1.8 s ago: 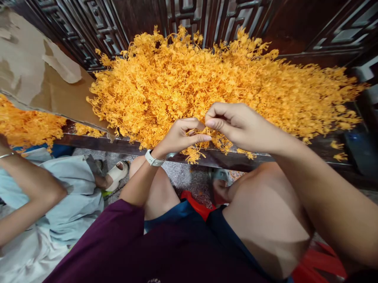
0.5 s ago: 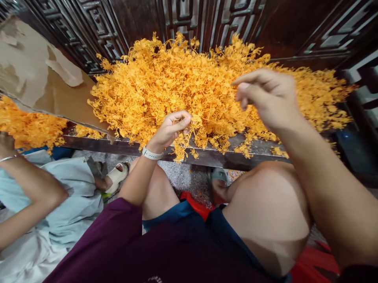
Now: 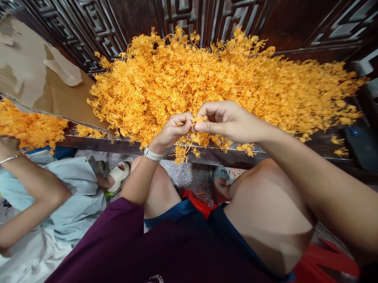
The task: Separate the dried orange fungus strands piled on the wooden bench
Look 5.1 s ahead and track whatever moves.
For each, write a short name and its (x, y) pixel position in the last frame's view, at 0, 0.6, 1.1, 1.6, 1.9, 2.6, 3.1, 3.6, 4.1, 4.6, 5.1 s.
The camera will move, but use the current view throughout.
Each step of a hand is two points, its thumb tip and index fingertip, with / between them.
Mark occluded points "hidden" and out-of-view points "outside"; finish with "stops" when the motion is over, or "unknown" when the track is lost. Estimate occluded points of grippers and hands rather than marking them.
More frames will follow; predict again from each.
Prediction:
small orange fungus sprig: (185, 141) (173, 144) (188, 131) (193, 135) (195, 142) (189, 140) (165, 118) (177, 123) (190, 129) (187, 145) (170, 129)
left hand: (193, 122)/(192, 130) (169, 122)/(172, 132) (188, 115)/(195, 111) (195, 114)/(201, 111) (196, 122)/(197, 128) (185, 111)/(185, 123) (151, 95)/(155, 100) (170, 100)/(176, 98) (191, 111)/(198, 107) (185, 128)/(181, 143) (147, 90)/(163, 105)
right hand: (197, 129)/(203, 125) (208, 137)/(202, 132) (241, 70)/(229, 87) (204, 119)/(208, 121) (205, 128)/(211, 130) (191, 117)/(199, 118) (219, 97)/(217, 92) (258, 77)/(270, 51) (197, 117)/(214, 122) (200, 132)/(209, 139) (273, 67)/(296, 43)

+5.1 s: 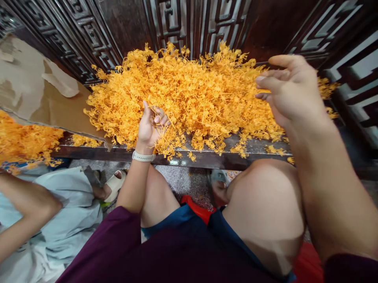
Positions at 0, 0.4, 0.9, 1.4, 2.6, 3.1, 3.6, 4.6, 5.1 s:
small orange fungus sprig: (165, 135) (175, 133) (181, 131) (171, 121) (179, 122) (198, 129) (194, 123) (186, 119) (192, 114)
left hand: (142, 100)/(157, 113) (159, 102)/(177, 109) (152, 100)/(183, 99) (148, 107)/(163, 99) (135, 109)/(153, 102) (197, 144)/(201, 112) (172, 115)/(176, 126) (178, 113)/(178, 130) (190, 124)/(193, 121)
right hand: (252, 78)/(269, 58) (209, 114)/(205, 107) (193, 125)/(193, 121) (185, 130)/(191, 131) (204, 119)/(212, 124) (196, 125)/(204, 124) (199, 108)/(212, 115) (199, 113)/(205, 114) (209, 97)/(199, 103)

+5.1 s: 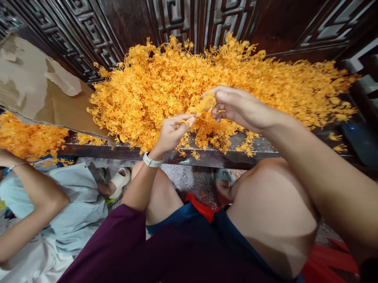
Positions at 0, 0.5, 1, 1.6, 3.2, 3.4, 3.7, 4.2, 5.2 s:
small orange fungus sprig: (196, 112) (197, 129) (198, 134) (189, 145) (175, 172) (162, 178) (177, 138) (178, 121) (185, 134)
left hand: (194, 122)/(197, 119) (197, 125)/(199, 124) (193, 125)/(197, 125) (176, 138)/(174, 143) (185, 168)/(183, 175) (169, 169)/(180, 159) (183, 127)/(182, 132) (185, 112)/(183, 113) (180, 122)/(176, 131)
right hand: (214, 93)/(203, 100) (201, 129)/(202, 122) (197, 127)/(203, 126) (194, 132)/(201, 134) (197, 157)/(202, 156) (204, 156)/(203, 159) (249, 59)/(235, 74) (191, 119)/(199, 114) (198, 125)/(203, 130)

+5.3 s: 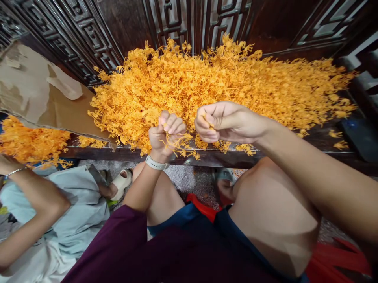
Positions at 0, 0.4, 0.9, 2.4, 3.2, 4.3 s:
small orange fungus sprig: (176, 141) (171, 128) (178, 125) (172, 129) (185, 143) (174, 150)
left hand: (167, 118)/(163, 126) (163, 103)/(165, 114) (190, 115)/(185, 126) (176, 106)/(179, 113) (192, 131)/(200, 136) (161, 146)/(168, 156)
right hand: (203, 124)/(210, 128) (263, 57)/(238, 78) (205, 103)/(204, 103) (263, 70)/(274, 41) (198, 127)/(200, 123) (220, 126)/(211, 103)

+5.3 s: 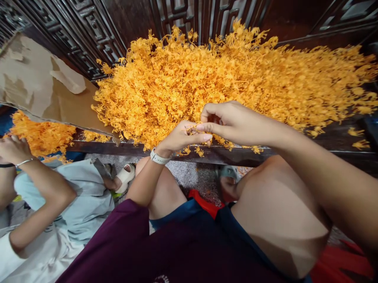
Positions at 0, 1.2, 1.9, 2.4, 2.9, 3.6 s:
small orange fungus sprig: (192, 135) (172, 136) (178, 142) hidden hidden hidden
left hand: (212, 142)/(207, 142) (167, 112)/(173, 124) (164, 113)/(167, 111) (177, 138)/(183, 123) (164, 109)/(161, 111) (175, 106)/(174, 98)
right hand: (198, 129)/(205, 126) (264, 37)/(240, 60) (182, 133)/(190, 126) unknown

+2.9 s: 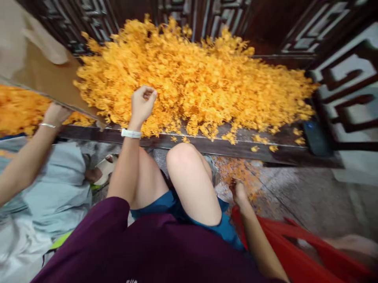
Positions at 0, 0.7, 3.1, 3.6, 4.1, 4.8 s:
long tangled orange fungus cluster: hidden hidden hidden hidden (120, 133) (266, 160)
left hand: (157, 90)/(154, 93) (167, 91)/(166, 84) (167, 102)/(162, 96) (166, 92)/(157, 81) (157, 76)/(159, 70) (148, 88)/(150, 94)
right hand: (231, 167)/(230, 173) (179, 122)/(180, 122) unknown

